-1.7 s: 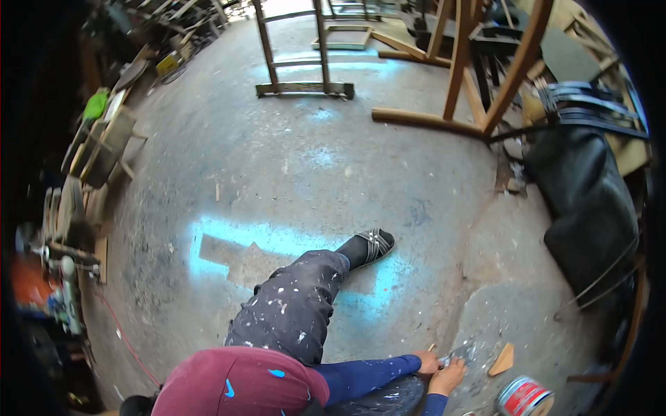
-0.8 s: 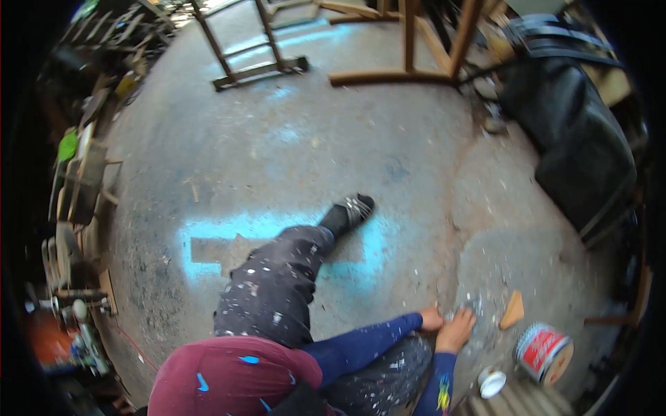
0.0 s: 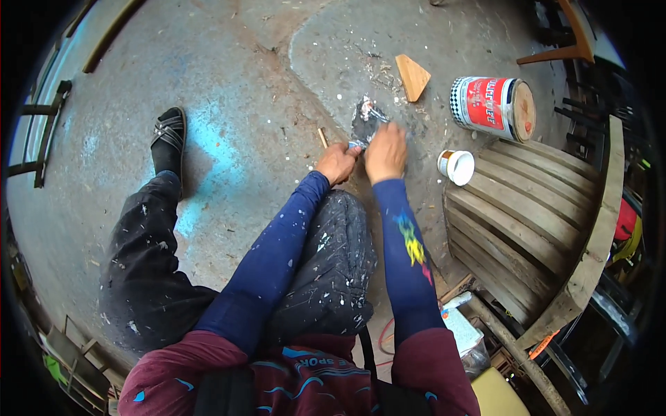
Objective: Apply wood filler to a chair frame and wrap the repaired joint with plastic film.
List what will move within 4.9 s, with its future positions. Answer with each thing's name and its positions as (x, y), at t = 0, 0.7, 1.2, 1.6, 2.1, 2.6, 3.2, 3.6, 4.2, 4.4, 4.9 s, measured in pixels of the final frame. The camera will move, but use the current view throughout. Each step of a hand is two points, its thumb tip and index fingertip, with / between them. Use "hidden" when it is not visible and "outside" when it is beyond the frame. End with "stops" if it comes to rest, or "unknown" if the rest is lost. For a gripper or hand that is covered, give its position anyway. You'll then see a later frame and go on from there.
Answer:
wide putty knife with handle: (364, 125) (360, 127) (363, 124) (361, 126) (360, 121) (361, 122) (353, 116) (366, 133) (370, 133) (341, 110) (430, 218)
flat rectangular metal scraper: (379, 118) (377, 121) (377, 120) (369, 107) (367, 104) (376, 122) (367, 114) (386, 92) (408, 106) (410, 139) (492, 144)
left hand: (359, 147)/(351, 157) (354, 149)/(345, 154) (355, 148)/(346, 157) (357, 142)/(349, 149) (355, 143)/(346, 152) (352, 145)/(342, 153) (341, 140)/(334, 146) (359, 150)/(354, 162) (355, 149)/(350, 160) (324, 133)/(324, 134) (418, 226)/(369, 220)
right hand: (377, 140)/(381, 135) (372, 137)/(375, 140) (365, 142)/(366, 135) (365, 129)/(367, 122) (365, 127)/(367, 122) (361, 144)/(360, 131) (349, 133)/(353, 120) (379, 105)/(383, 101) (401, 111)/(403, 113) (410, 128)/(418, 131) (526, 129)/(510, 84)

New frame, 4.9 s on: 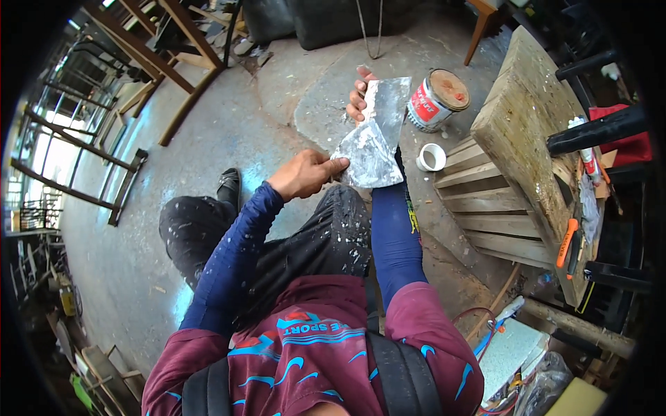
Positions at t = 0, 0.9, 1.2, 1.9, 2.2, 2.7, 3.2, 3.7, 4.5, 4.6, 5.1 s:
wide putty knife with handle: (363, 159) (340, 161) (343, 110) (315, 130) (396, 231) (500, 390) (539, 385) (480, 208) (521, 99) (505, 103) (547, 101)
flat rectangular metal scraper: (387, 106) (368, 155) (384, 154) hidden hidden hidden hidden hidden hidden hidden hidden
left hand: (345, 157)/(332, 176) (338, 182)/(351, 174) (339, 126)/(341, 132) (325, 120)/(337, 130) (414, 266)/(417, 273) outside outside/(567, 404) (539, 329)/(529, 268) (536, 104)/(532, 104) (522, 104)/(516, 99) unknown
right hand: (405, 85)/(366, 70) (356, 165)/(361, 144) (374, 160)/(374, 156) (289, 226)/(306, 234) (449, 348)/(459, 332) outside outside (569, 369)/(580, 344) unknown

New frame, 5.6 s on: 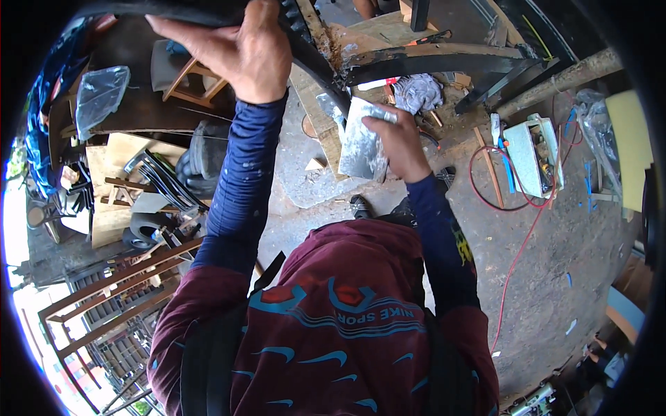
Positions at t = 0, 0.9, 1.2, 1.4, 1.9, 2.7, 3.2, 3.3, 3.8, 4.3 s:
flat rectangular metal scraper: (366, 139) (388, 120) (456, 178) (448, 160) (433, 142) (398, 113) stops
white plastic bottle with red label: (377, 83) (377, 83) (377, 83) (377, 83) hidden hidden (427, 77) (423, 94) (470, 96) (494, 137)
black wooden chair frame: (390, 54) (397, 58) (386, 52) (373, 46) (390, 50) (372, 8) (399, 38) (382, 38) (393, 45) (393, 45)
left hand: (248, 4)/outside (258, 5)/(165, 11) (248, 11)/outside (210, 44)/(198, 24) (224, 41)/(211, 24) (246, 28)/(146, 37) (268, 8)/(173, 15) (270, 3)/(173, 4) (312, 155)/(307, 143) (316, 166)/(300, 144)
right hand: (365, 121)/(364, 111) (389, 122)/(390, 105) (464, 163)/(465, 166) (460, 150)/(460, 152) (434, 130)/(437, 120) (371, 86)/(369, 85) (415, 76)/(415, 64) (423, 94)/(420, 86) (492, 92)/(475, 65) (508, 132)/(497, 117)

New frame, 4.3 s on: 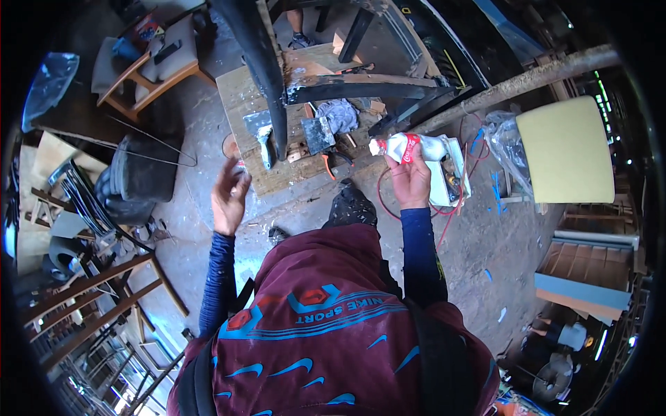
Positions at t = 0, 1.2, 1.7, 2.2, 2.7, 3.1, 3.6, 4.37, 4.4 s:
white plastic bottle with red label: (410, 148) (428, 126) (494, 24) (514, 99) (466, 159) (447, 158) (437, 164) (475, 187) (476, 184)
black wooden chair frame: (333, 73) (338, 65) (338, 71) (337, 68) (318, 63) (326, 60) (316, 64) (316, 26) (317, 20)
left hand: (248, 176)/(234, 156) outside outside (282, 12)/outside (427, 92)/(435, 51) (425, 88)/(424, 47) (410, 88)/(425, 55) (336, 51)/(371, 24) (337, 44)/(371, 17)
right hand: (421, 145)/(411, 135) (416, 127)/(412, 113) (481, 23)/(480, 10) (522, 102)/(512, 86) (458, 158)/(451, 149) (434, 156)/(427, 149) (428, 164)/(421, 158) (465, 179)/(460, 170) (466, 178)/(461, 169)

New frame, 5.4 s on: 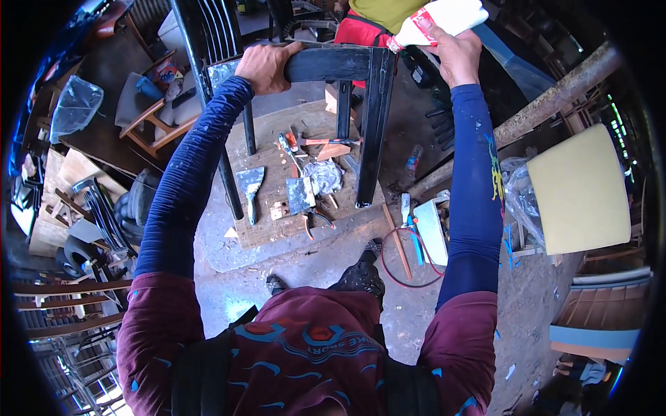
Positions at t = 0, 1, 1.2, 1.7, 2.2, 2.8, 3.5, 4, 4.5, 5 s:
flat rectangular metal scraper: (301, 194) (301, 194) (301, 194) (301, 194) (301, 194) (301, 194) (297, 204) (342, 165) (402, 102) (400, 111)
white plastic bottle with red label: (439, 21) (435, 17) (432, 14) (431, 17) (433, 6) (300, 208) (278, 167) stops
black wooden chair frame: (291, 64) (286, 68) (289, 69) (289, 69) (289, 72) (309, 83) (290, 101) (290, 84) (299, 94) (299, 93)
left hand: (283, 79)/(299, 49) (286, 77)/(305, 48) (287, 77)/(306, 47) (288, 81)/(307, 47) (286, 83)/(305, 50) (291, 84)/(299, 59) (298, 106)/(312, 74) (291, 98)/(309, 67) (293, 112)/(314, 81) (292, 114)/(313, 81)
right hand: (427, 21)/(434, 17) (425, 18)/(433, 14) (423, 18)/(428, 13) (421, 22)/(427, 17) (416, 13)/(429, 9) (299, 206)/(304, 205) (306, 183)/(314, 180) (348, 164)/(355, 154) (397, 114)/(404, 102) (387, 124)/(397, 113)

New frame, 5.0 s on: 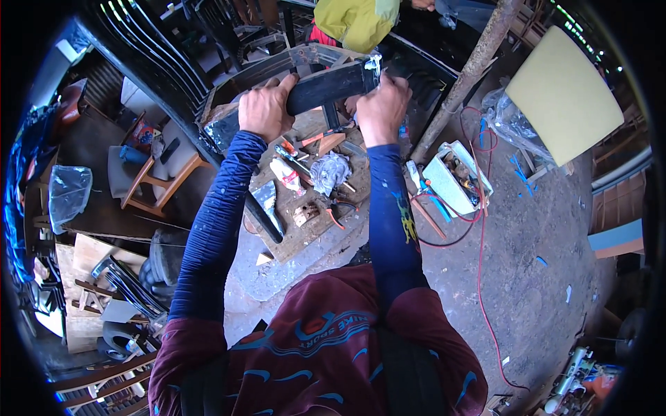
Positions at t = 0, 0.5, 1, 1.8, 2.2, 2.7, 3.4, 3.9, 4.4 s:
flat rectangular metal scraper: (377, 75) (377, 74) (395, 94) (380, 107) (389, 126) (373, 100) (378, 75) (393, 83) (384, 116)
right hand: (370, 91)/(375, 79) (374, 85)/(372, 71) (390, 75)/(391, 73) (385, 115)/(385, 111) (390, 121)/(394, 120) (368, 107)/(374, 86) (375, 89)/(372, 70) (390, 75)/(388, 69) (389, 115)/(387, 112)

